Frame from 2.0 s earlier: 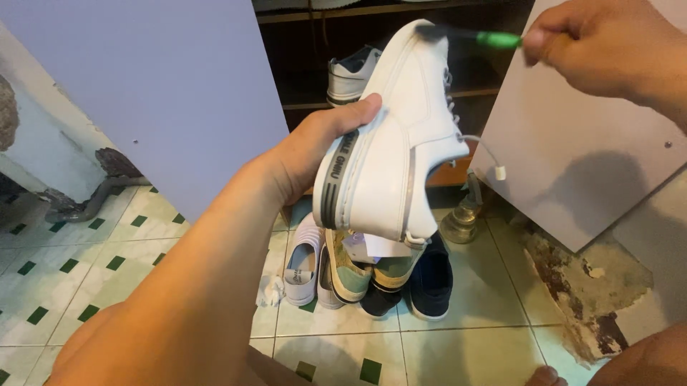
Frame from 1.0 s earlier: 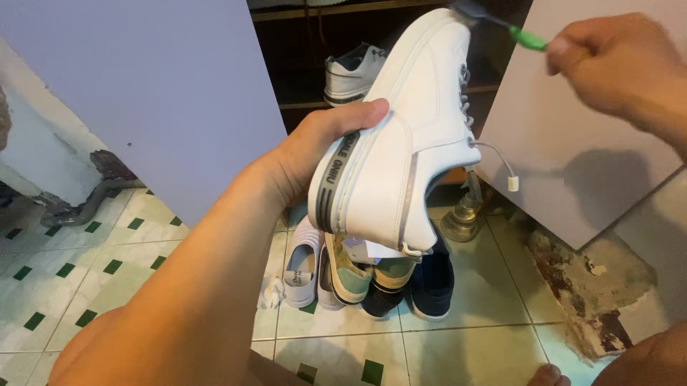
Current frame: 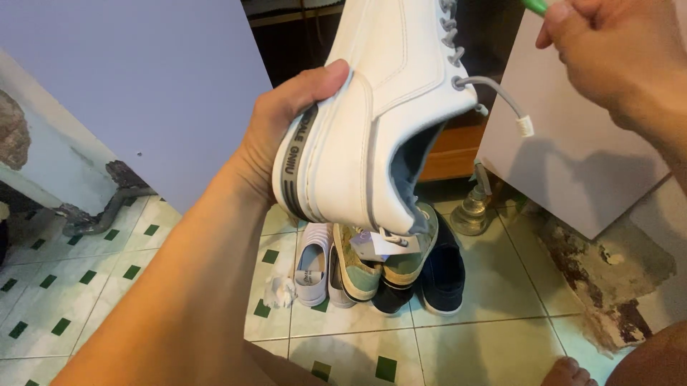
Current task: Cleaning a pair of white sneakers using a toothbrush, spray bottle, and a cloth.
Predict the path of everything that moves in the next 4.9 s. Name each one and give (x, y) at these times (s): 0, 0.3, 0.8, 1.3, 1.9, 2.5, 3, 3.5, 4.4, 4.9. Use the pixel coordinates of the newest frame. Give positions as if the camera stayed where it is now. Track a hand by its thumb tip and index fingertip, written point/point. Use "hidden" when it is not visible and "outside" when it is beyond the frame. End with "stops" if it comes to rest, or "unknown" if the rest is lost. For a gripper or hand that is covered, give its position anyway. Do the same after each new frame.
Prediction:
white sneaker with gray laces: (376, 107) (378, 107) (376, 117) (372, 133) (387, 213) (371, 204) (373, 200) (367, 184) (367, 177) (358, 185)
green and black toothbrush: (535, 5) (534, 4) (478, 40) (464, 55) (477, 71) (476, 136) (464, 124) (492, 102) (461, 123) (447, 104)
left hand: (335, 67)/(380, 91) (349, 73)/(384, 100) (345, 94)/(374, 119) (344, 104)/(373, 129) (394, 160)/(408, 187) (377, 149)/(397, 177) (373, 145)/(393, 174) (342, 127)/(386, 144) (318, 126)/(374, 134) (312, 127)/(374, 136)
right hand: (549, 10)/(538, 45) (550, 15)/(537, 48) (505, 56)/(504, 81) (508, 55)/(505, 82) (494, 89)/(479, 110) (499, 142)/(497, 156) (474, 137)/(473, 140) (501, 117)/(497, 133) (464, 130)/(460, 138) (464, 118)/(463, 124)

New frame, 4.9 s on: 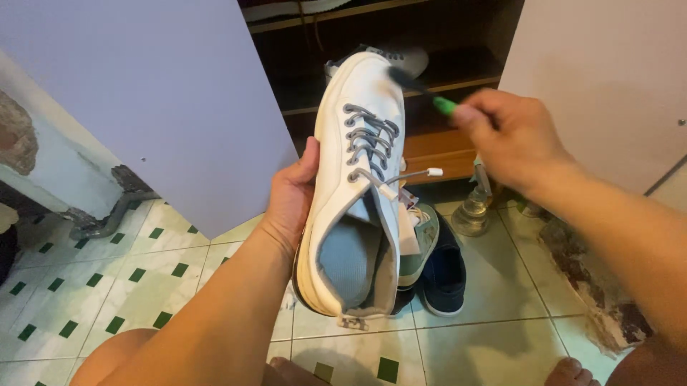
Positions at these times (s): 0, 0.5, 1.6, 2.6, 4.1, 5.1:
white sneaker with gray laces: (356, 188) (361, 183) (349, 168) (320, 180) (319, 183) (301, 183)
green and black toothbrush: (444, 105) (458, 99) (447, 68) (422, 122) (386, 163) (460, 100)
left hand: (310, 132)/(371, 139) (310, 131)/(368, 137) (298, 122)/(381, 129) (319, 134)/(384, 137) (324, 136)/(396, 143) (292, 130)/(387, 139)
right hand: (462, 119)/(460, 125) (457, 111)/(458, 116) (462, 88)/(452, 119) (435, 141)/(436, 155) (416, 156)/(404, 170) (475, 104)/(479, 106)

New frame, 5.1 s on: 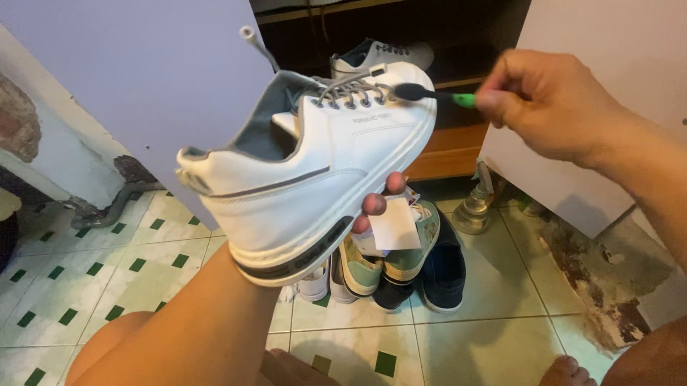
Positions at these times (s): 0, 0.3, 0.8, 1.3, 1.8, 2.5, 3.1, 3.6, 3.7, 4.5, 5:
white sneaker with gray laces: (309, 172) (309, 170) (303, 168) (302, 158) (301, 152) (319, 131) (324, 143) (346, 127) (356, 144) (367, 141) (359, 127)
green and black toothbrush: (464, 100) (469, 106) (479, 104) (445, 126) (462, 122) (384, 146) (429, 151) (457, 139) (439, 136) (455, 140) (461, 133)
left hand: (302, 118)/(394, 132) (300, 118)/(394, 130) (298, 116)/(398, 133) (302, 100)/(399, 124) (302, 111)/(390, 115) (332, 118)/(379, 125) (337, 129)/(388, 140) (316, 151)/(363, 146) (313, 149)/(363, 147) (313, 134)/(367, 141) (302, 122)/(361, 123)
right hand: (478, 104)/(482, 106) (478, 110)/(481, 110) (496, 107)/(500, 110) (458, 134)/(461, 136) (471, 129)/(473, 133) (412, 148)/(417, 150) (437, 150)/(444, 155) (466, 144)/(471, 148) (460, 140)/(464, 145) (477, 141)/(483, 144) (478, 132)/(485, 134)

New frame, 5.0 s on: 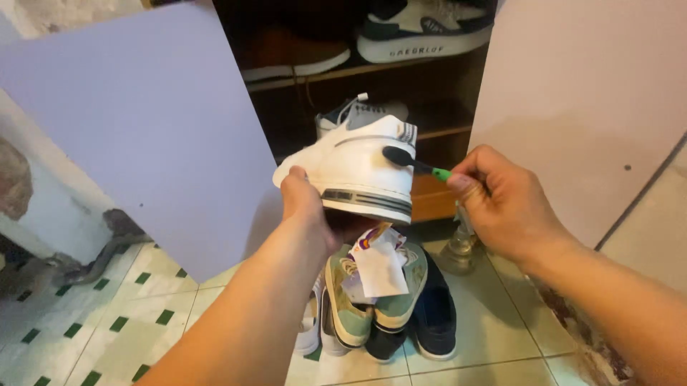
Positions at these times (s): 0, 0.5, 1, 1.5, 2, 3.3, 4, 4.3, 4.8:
white sneaker with gray laces: (349, 168) (343, 150) (335, 168) (329, 184) (337, 180) (331, 184) (374, 200) (373, 209) (379, 210)
green and black toothbrush: (441, 174) (449, 153) (436, 162) (452, 182) (442, 188) (427, 174) (435, 199) (423, 200) (440, 150)
left hand: (296, 165)/(351, 165) (287, 155)/(338, 153) (272, 170)/(326, 165) (261, 176)/(314, 175) (271, 167)/(307, 176) (266, 161)/(296, 179) (339, 146)/(356, 172) (362, 149)/(393, 174) (372, 142)/(405, 162)
right hand: (456, 172)/(462, 174) (460, 157)/(468, 164) (453, 163)/(458, 168) (456, 188)/(462, 188) (466, 190)/(474, 192) (448, 175)/(454, 176) (460, 178)/(465, 182) (449, 175)/(452, 180) (447, 159)/(452, 162)

